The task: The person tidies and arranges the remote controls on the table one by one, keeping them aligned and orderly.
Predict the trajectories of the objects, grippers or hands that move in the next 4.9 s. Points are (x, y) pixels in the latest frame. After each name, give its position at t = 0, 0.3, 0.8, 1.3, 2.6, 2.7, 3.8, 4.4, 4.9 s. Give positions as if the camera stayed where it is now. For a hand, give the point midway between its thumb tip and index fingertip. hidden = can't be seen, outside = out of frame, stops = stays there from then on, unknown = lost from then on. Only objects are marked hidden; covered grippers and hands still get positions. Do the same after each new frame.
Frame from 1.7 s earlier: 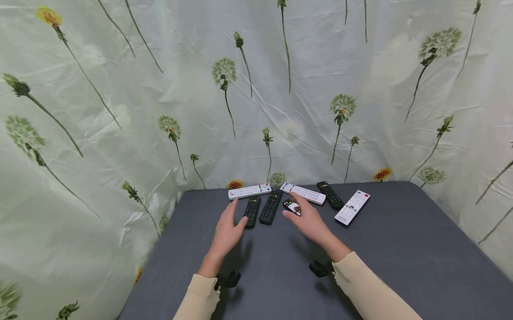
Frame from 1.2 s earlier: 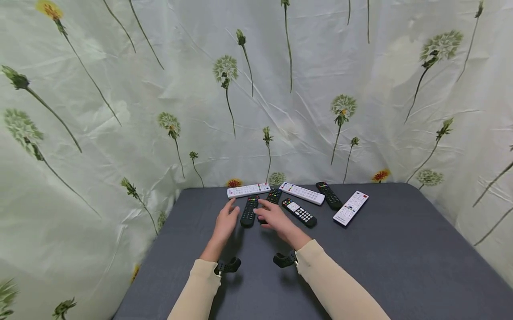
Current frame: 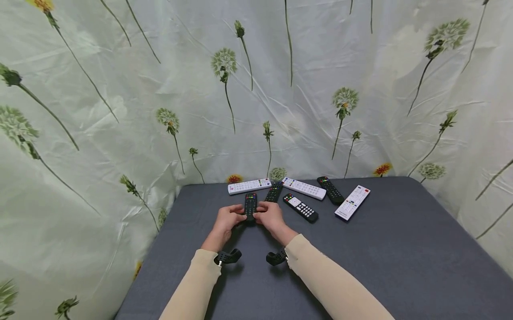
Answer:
rounded black remote control: (251, 207) (250, 206) (244, 208) (233, 216) (199, 243) stops
left hand: (242, 213) (241, 214) (236, 217) (224, 226) (187, 254) (186, 252) (182, 249) (185, 227) (208, 201)
right hand: (253, 210) (251, 213) (246, 216) (236, 224) (200, 250) (199, 251) (198, 253) (207, 243) (224, 220)

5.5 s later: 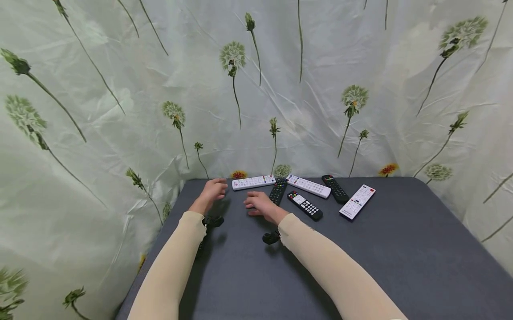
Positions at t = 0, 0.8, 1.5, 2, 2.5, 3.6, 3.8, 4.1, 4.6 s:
white remote control with pink logo: (253, 182) (254, 182) (256, 187) (256, 191) (255, 193) (234, 213) (229, 222) (225, 228) (222, 234)
left hand: (223, 183) (231, 176) (236, 185) (240, 196) (242, 201) (222, 214) (219, 221) (213, 229) (210, 234)
right hand: (243, 199) (243, 199) (245, 197) (250, 200) (252, 202) (235, 217) (230, 225) (226, 232) (223, 237)

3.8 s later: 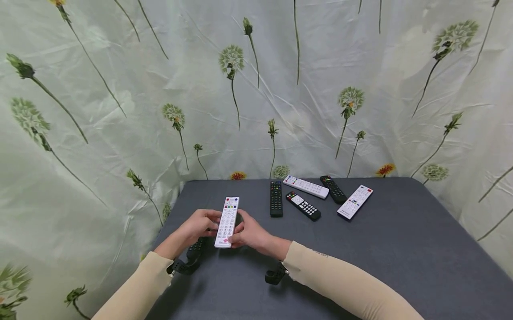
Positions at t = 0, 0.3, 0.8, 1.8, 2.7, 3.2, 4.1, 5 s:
white remote control with pink logo: (228, 221) (224, 228) (221, 234) stops
left hand: (218, 221) (212, 229) (209, 234) (206, 236) (208, 235) (218, 219) (259, 202) (268, 209)
right hand: (229, 224) (225, 232) (222, 237) (222, 240) (222, 243) (226, 227) (276, 201) (281, 209)

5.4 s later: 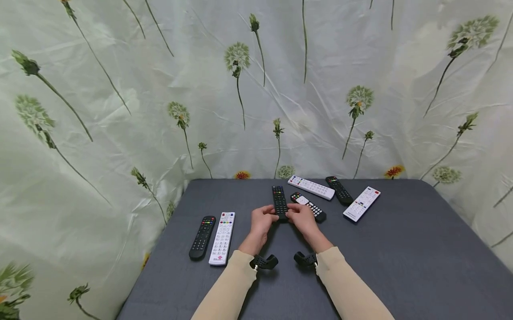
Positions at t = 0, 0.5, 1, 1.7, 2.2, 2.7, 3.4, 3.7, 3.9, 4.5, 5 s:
long rectangular black remote control: (280, 204) (280, 203) (280, 202) (278, 205) (268, 216) (251, 228) (245, 235) stops
left hand: (274, 213) (274, 212) (274, 214) (269, 217) (258, 231) (242, 239) (236, 239) (235, 238) (236, 237) (236, 236) (239, 225)
right hand: (285, 211) (285, 210) (285, 211) (281, 211) (271, 221) (255, 233) (248, 243) (247, 244) (247, 244) (246, 242) (256, 229)

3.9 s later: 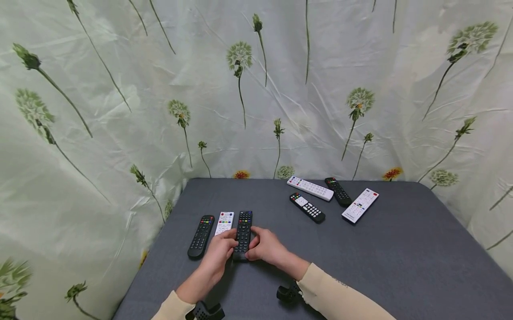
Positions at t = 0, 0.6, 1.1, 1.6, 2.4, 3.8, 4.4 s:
left hand: (235, 237) (235, 235) (238, 224) (255, 212) (285, 207) (301, 219) (295, 214)
right hand: (246, 243) (245, 242) (256, 229) (276, 214) (317, 200) (312, 217) (306, 211)

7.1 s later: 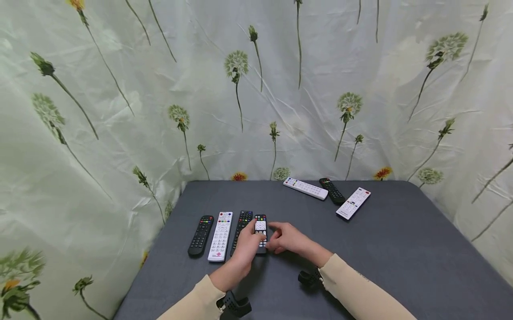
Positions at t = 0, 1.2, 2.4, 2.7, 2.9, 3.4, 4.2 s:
black remote control with white buttons: (261, 234) (258, 222) stops
white remote control with colored buttons: (305, 188) (305, 188) (300, 197) (300, 198) (300, 197) (298, 196) (290, 212)
left hand: (257, 228) (287, 192) (296, 205) (299, 208) (298, 206) (295, 205) (285, 223)
right hand: (265, 236) (309, 183) (305, 204) (307, 203) (308, 203) (305, 201) (295, 215)

